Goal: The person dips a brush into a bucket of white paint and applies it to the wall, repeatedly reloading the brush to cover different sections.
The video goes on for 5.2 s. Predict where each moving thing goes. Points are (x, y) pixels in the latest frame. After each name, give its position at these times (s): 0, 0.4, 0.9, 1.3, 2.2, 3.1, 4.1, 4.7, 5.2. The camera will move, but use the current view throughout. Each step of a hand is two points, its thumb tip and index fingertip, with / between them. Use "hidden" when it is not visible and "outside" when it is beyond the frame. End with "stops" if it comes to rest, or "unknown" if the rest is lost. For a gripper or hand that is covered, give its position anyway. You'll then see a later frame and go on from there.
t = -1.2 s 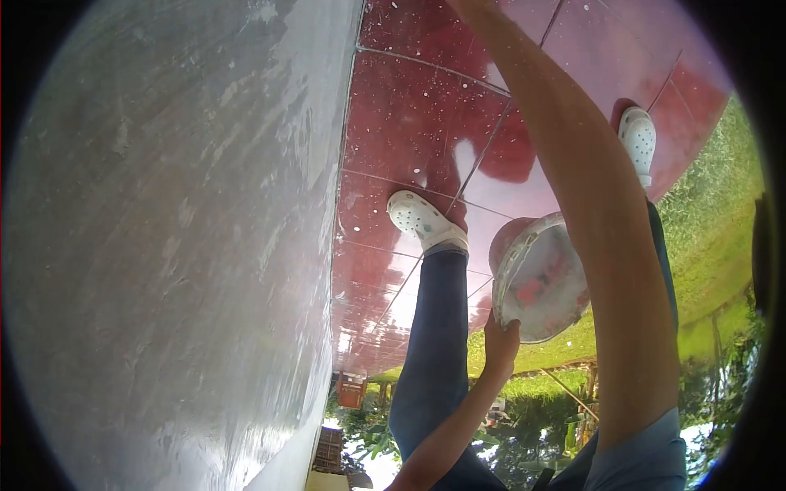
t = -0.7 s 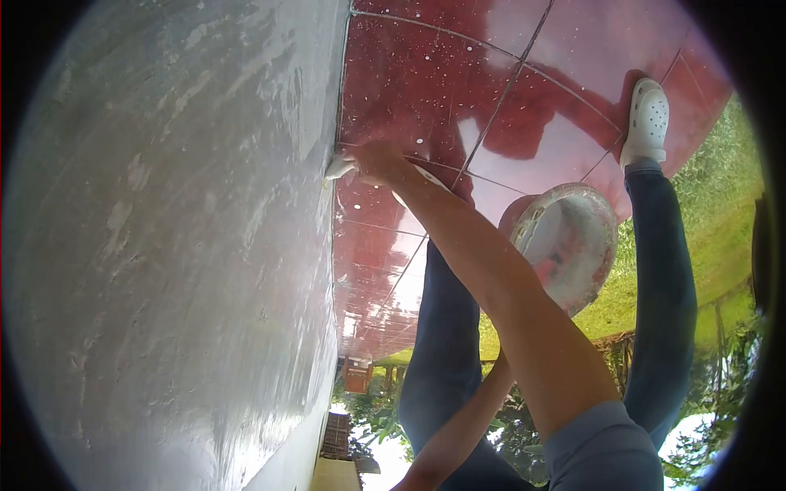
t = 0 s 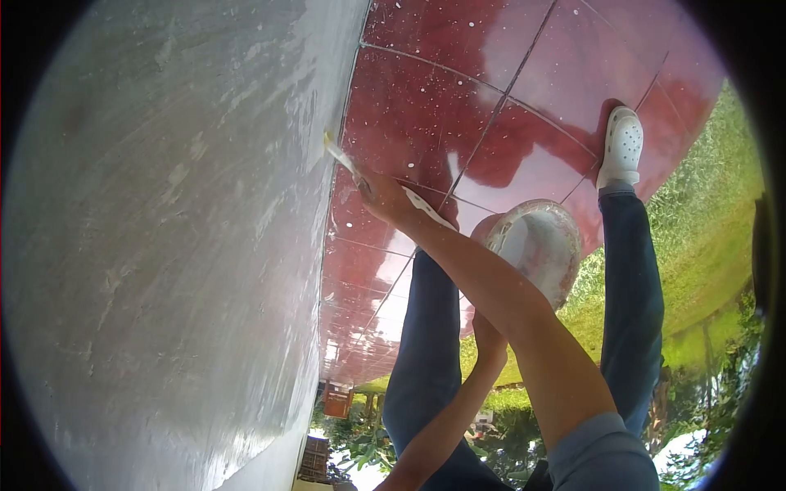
paintbrush with yellow bristles: (341, 156) (328, 153) (315, 174) (299, 220) (255, 342) (339, 102) (338, 76) (366, 56) (302, 76)
paint-stained plastic bucket: (531, 254) (531, 270) (534, 258) (533, 258) (536, 259) (533, 264) (537, 257) (543, 248) (556, 229)
left hand: (500, 308)/(498, 297) (507, 303)/(496, 292) (512, 304)/(501, 290) (510, 305)/(502, 294) (509, 309)/(503, 298) (509, 305)/(495, 287) (513, 306)/(499, 281) (520, 297)/(507, 274) (536, 281)/(521, 266)
right hand: (359, 170)/(356, 151) (342, 169)/(348, 176) (343, 181)/(343, 177) (339, 225)/(351, 228) (314, 304)/(320, 283) (361, 107)/(364, 119) (362, 93)/(381, 107) (388, 71)/(405, 85) (349, 85)/(358, 95)

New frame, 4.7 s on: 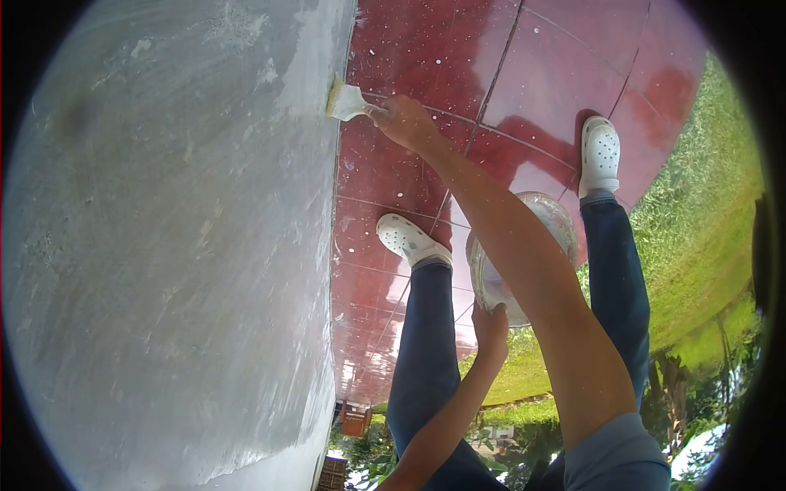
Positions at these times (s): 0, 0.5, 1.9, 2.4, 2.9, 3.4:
paintbrush with yellow bristles: (349, 102) (294, 131) (490, 211) (495, 197) (489, 198) (473, 181)
paint-stained plastic bucket: (523, 259) (532, 241) (513, 227) (514, 223) (512, 217) (473, 214)
left hand: (503, 306)/(491, 286) (514, 290)/(502, 277) (509, 287)/(484, 263) (509, 285)/(481, 260) (506, 281)/(479, 258) (481, 275)/(455, 257)
right hand: (368, 115)/(385, 124) (331, 136)/(341, 141) (513, 231)/(516, 221) (510, 226)/(514, 222) (514, 217)/(515, 200) (522, 198)/(505, 188)

